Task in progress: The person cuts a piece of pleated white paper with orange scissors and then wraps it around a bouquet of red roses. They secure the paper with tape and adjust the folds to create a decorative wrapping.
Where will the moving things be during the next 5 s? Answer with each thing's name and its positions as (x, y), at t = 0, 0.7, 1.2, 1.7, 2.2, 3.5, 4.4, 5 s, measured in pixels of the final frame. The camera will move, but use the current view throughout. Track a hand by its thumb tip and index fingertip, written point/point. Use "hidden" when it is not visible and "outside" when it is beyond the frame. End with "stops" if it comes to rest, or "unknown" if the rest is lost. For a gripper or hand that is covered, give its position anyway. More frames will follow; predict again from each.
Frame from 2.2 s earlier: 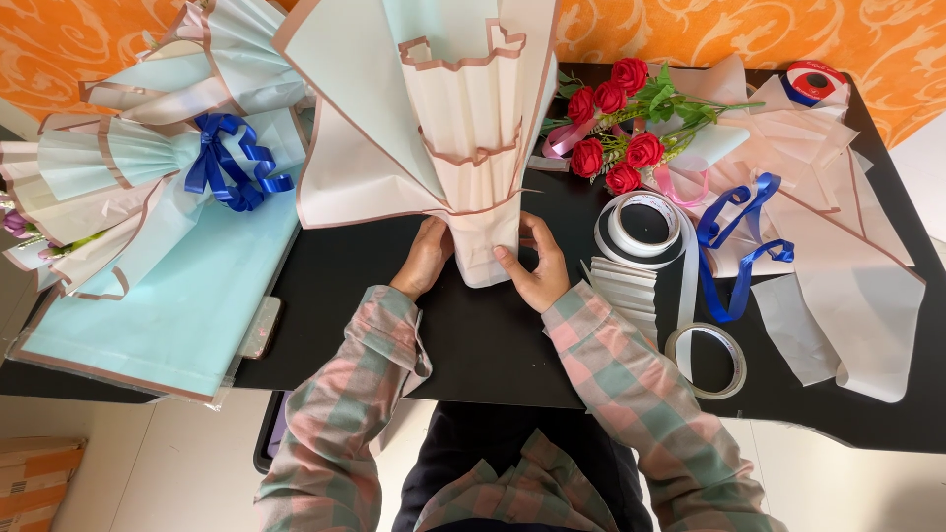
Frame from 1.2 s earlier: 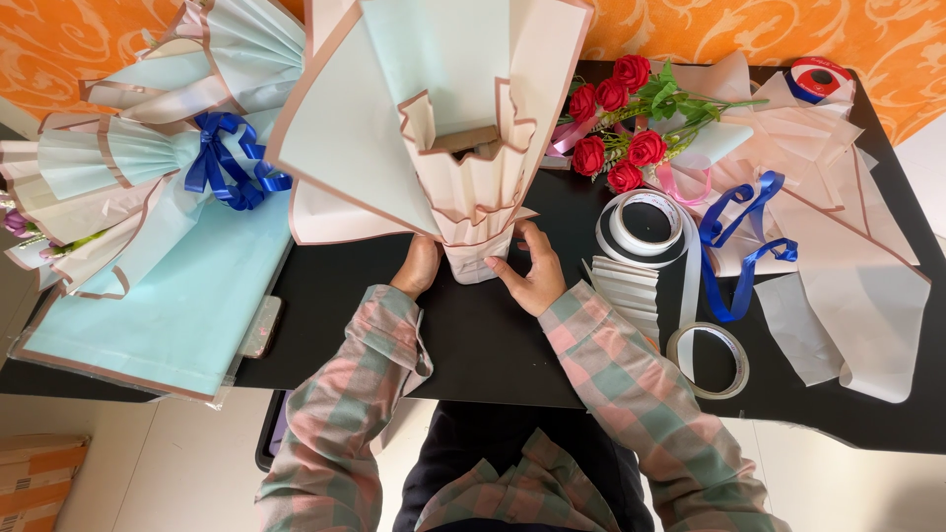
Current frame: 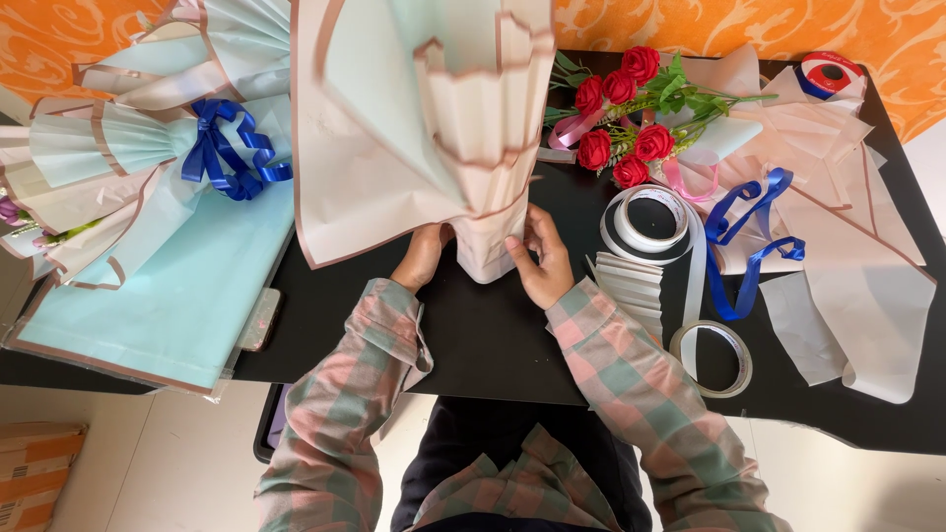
cream and mint pleated bouquet wrapper: (461, 136) (469, 122) (489, 119) (496, 126) stops
left hand: (457, 208)/(480, 204) (484, 210)/(489, 196) (463, 204)/(475, 196) (465, 210)/(472, 195) (494, 236)/(484, 193) (497, 245)/(486, 199) (491, 247)/(485, 210) (488, 246)/(482, 208)
right hand: (509, 236)/(519, 202) (502, 244)/(527, 195) (500, 244)/(537, 209) (502, 242)/(537, 209) (509, 236)/(538, 209) (510, 243)/(540, 201) stops

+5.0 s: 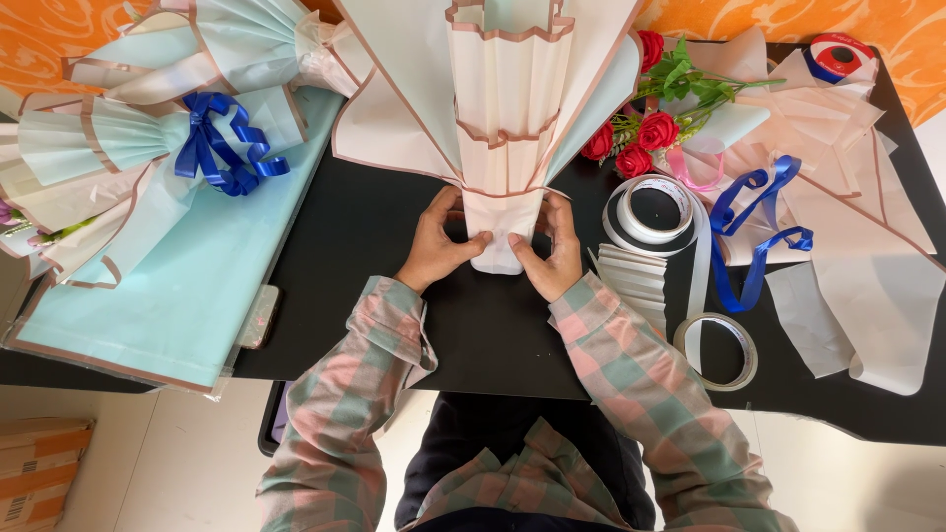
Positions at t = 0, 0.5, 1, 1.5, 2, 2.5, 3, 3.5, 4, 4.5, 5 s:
cream and mint pleated bouquet wrapper: (500, 111) (493, 121) (483, 124) (505, 121) (504, 121) (468, 116) (478, 128) (482, 123) (486, 125) (423, 153) (352, 137)
left hand: (489, 237)/(482, 198) (488, 235)/(473, 191) (485, 231)/(466, 182) (484, 236)/(458, 186) (489, 231)/(455, 177) (485, 233)/(462, 182) (484, 242)/(466, 195) (482, 238)/(459, 191) (483, 231)/(457, 197) (441, 202)/(411, 179) (402, 180)/(361, 164)
right hand: (507, 235)/(537, 187) (508, 229)/(537, 187) (529, 219)/(543, 195) (520, 208)/(514, 187) (501, 183)/(498, 186) (557, 170)/(541, 148) (553, 159)/(542, 142) (555, 179)/(551, 152) (647, 189)/(650, 162) (544, 200)/(548, 184) (471, 184)/(474, 148)

